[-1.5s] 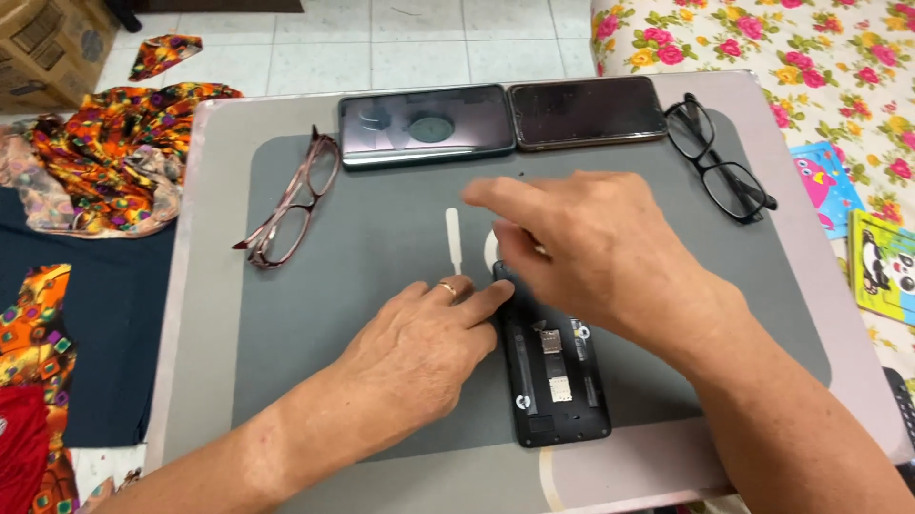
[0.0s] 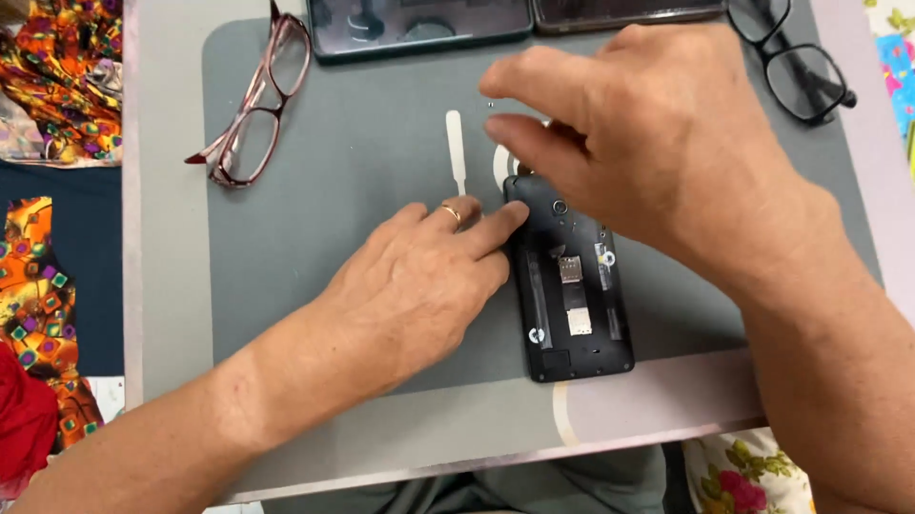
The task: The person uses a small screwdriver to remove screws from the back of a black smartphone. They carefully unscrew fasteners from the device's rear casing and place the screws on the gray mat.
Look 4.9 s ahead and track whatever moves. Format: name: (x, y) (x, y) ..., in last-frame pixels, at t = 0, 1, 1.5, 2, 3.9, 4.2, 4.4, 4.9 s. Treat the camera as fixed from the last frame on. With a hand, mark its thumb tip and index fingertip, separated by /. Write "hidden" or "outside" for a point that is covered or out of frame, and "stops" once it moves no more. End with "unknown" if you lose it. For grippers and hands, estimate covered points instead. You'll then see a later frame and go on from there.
left hand: (452, 272)/(468, 277) (456, 273)/(474, 277) (453, 274)/(475, 275) (456, 272)/(473, 277) (455, 273)/(465, 287) (465, 270)/(472, 282) stops
right hand: (510, 113)/(501, 90) (543, 102)/(510, 95) (551, 133)/(477, 101) (560, 127)/(481, 98) unknown

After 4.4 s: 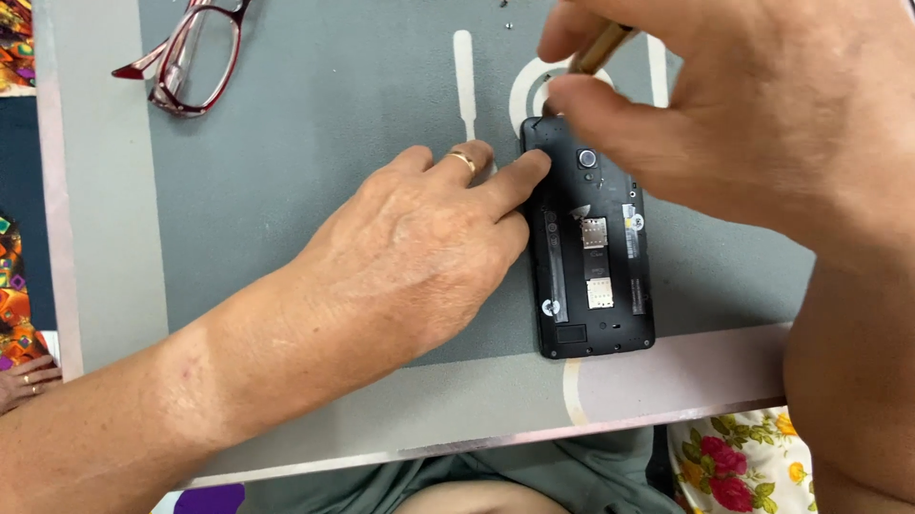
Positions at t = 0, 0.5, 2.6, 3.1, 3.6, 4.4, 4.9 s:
small gold screwdriver: (600, 47) (603, 46) hidden hidden outside (639, 25) (633, 30)
left hand: (467, 229)/(478, 241) (474, 230)/(478, 239) (433, 196)/(429, 240) (435, 202)/(442, 238) (441, 210)/(438, 250) (422, 219)/(446, 250) (426, 229)/(455, 246)
right hand: (558, 68)/(543, 45) (572, 70)/(585, 69) unknown

